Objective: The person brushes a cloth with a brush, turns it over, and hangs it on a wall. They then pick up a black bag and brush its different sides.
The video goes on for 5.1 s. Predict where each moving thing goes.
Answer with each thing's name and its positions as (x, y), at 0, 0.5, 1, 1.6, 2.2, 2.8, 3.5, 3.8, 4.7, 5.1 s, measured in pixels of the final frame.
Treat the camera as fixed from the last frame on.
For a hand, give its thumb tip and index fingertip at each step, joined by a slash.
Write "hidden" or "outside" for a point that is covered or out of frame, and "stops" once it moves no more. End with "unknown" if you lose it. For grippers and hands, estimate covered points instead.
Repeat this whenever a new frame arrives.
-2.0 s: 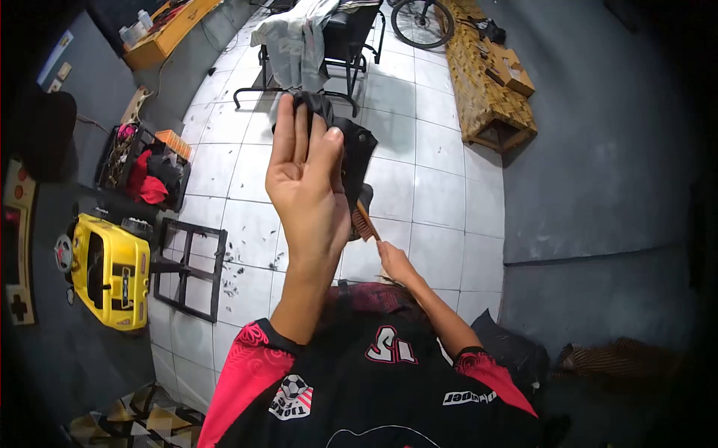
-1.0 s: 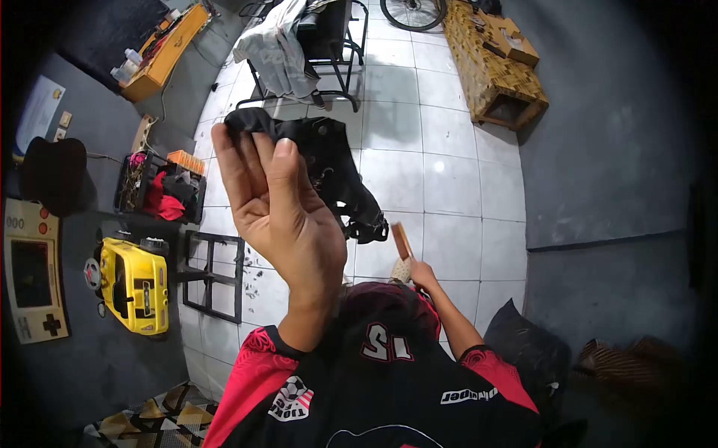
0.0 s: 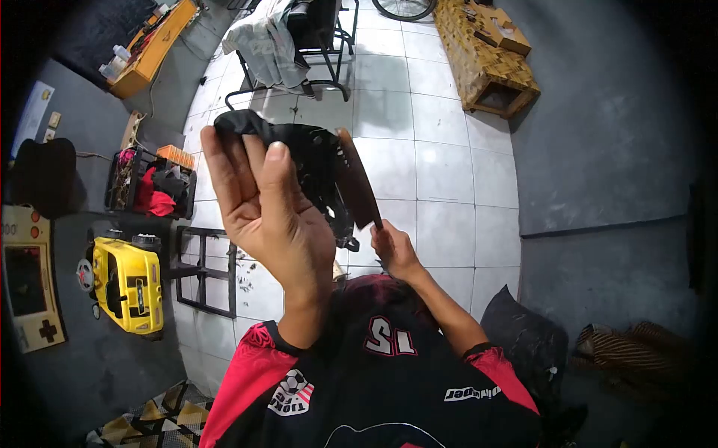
black fabric bag with straps: (314, 170) (341, 182) (370, 187) (380, 185) (384, 194) (379, 199) (373, 197) (363, 193) (371, 219) (370, 214)
wooden hand brush: (357, 185) (384, 237) (391, 223) (404, 168) (406, 198) (411, 257) (398, 201) (411, 251) (397, 222) (378, 200)
left hand: (277, 151)/(213, 129) (276, 156)/(210, 114) (333, 166)/(271, 108) (360, 170)/(320, 122) (364, 174)/(328, 132) (355, 180)/(328, 127) (315, 187)/(325, 147) (314, 184)/(323, 140) (348, 194)/(348, 183) (330, 211)/(338, 207)
right hand: (379, 231)/(373, 240) (392, 248)/(393, 251) (391, 233)/(390, 240) (404, 234)/(391, 247) (419, 236)/(411, 253) (421, 265)/(425, 278) (416, 235)/(412, 244) (419, 270)/(421, 278) (416, 244)/(420, 254) (413, 228)/(412, 243)

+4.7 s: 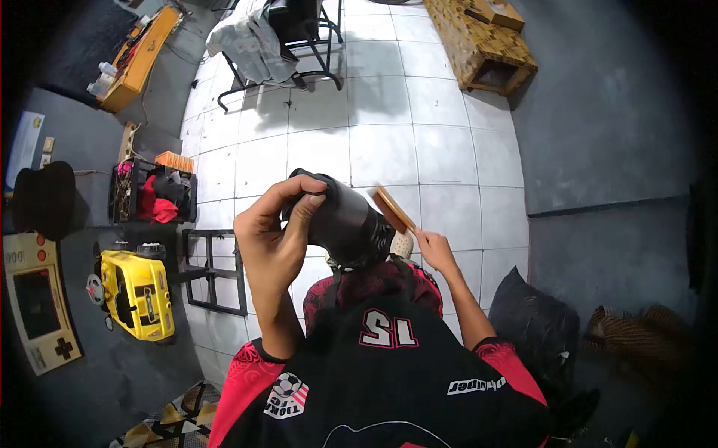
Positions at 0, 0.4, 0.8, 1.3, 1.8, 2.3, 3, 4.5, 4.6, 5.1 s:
black fabric bag with straps: (346, 222) (340, 218) (340, 226) (309, 218) (335, 228) (331, 212) (337, 225) (327, 256) (324, 261) (320, 256)
wooden hand brush: (394, 212) (369, 192) (405, 233) (384, 221) (369, 206) (410, 248) (404, 239) (381, 246) (405, 255) (361, 244)
left hand: (319, 197)/(317, 186) (299, 219)/(304, 215) (291, 219)/(291, 217) (242, 212)/(225, 203) (312, 208)/(314, 207) (251, 196)/(248, 194) (235, 232)/(225, 237) (198, 365)/(233, 323) (192, 361)/(229, 323) (191, 354)/(226, 309)
right hand: (414, 234)/(420, 243) (407, 219)/(409, 235) (420, 246)/(428, 255) (405, 242)/(410, 252) (405, 241)/(386, 261) (425, 259)/(432, 270) (420, 248)/(429, 258) (414, 258)/(420, 271) (429, 261)/(440, 271) (406, 257)/(407, 273)

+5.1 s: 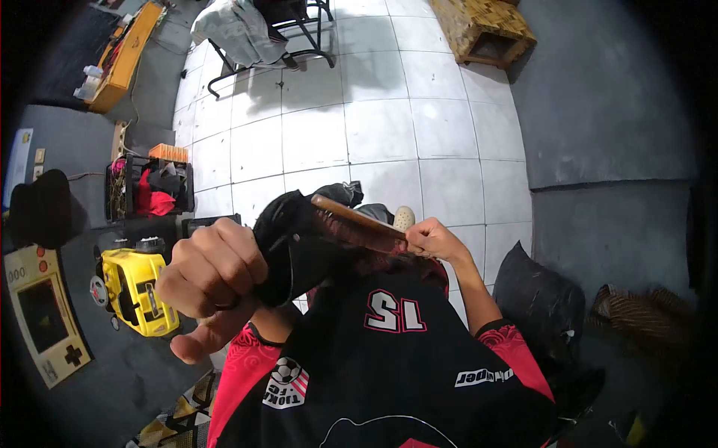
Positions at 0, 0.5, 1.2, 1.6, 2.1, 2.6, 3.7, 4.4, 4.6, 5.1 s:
black fabric bag with straps: (305, 244) (307, 234) (291, 237) (306, 248) (302, 247) (304, 245) (318, 240) (316, 238) (302, 236) (308, 234)
wooden hand brush: (359, 224) (389, 185) (404, 222) (349, 209) (397, 209) (386, 227) (408, 222) (371, 218) (402, 230) (348, 213)
left hand: (173, 362)/(207, 310) (160, 332)/(193, 296) (140, 328)/(179, 293) (168, 356)/(209, 303) (152, 323)/(205, 293) (157, 310)/(198, 298) (150, 316)/(188, 277) (141, 314)/(186, 293) (132, 311)/(171, 292) (138, 298)/(181, 278)
right hand: (406, 236)/(408, 252) (421, 207)/(428, 217) (419, 228)/(429, 238) (398, 227)/(395, 246) (420, 223)/(426, 234) (406, 235)/(412, 248) (425, 235)/(435, 239) (412, 233)/(414, 245) (425, 239)/(432, 245) (397, 230)/(401, 250)

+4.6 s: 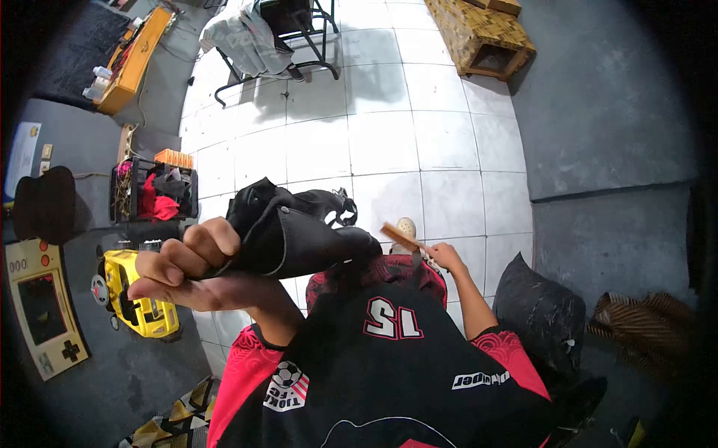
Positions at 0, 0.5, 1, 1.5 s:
wooden hand brush: (402, 239) (347, 218) (389, 191) (405, 244)
left hand: (135, 296)/(174, 277) (141, 283)/(184, 263) (142, 262)/(179, 246) (125, 290)/(161, 277)
right hand: (424, 248)/(431, 254) (394, 235)/(398, 256) (422, 220)/(423, 236) (426, 249)/(439, 258)

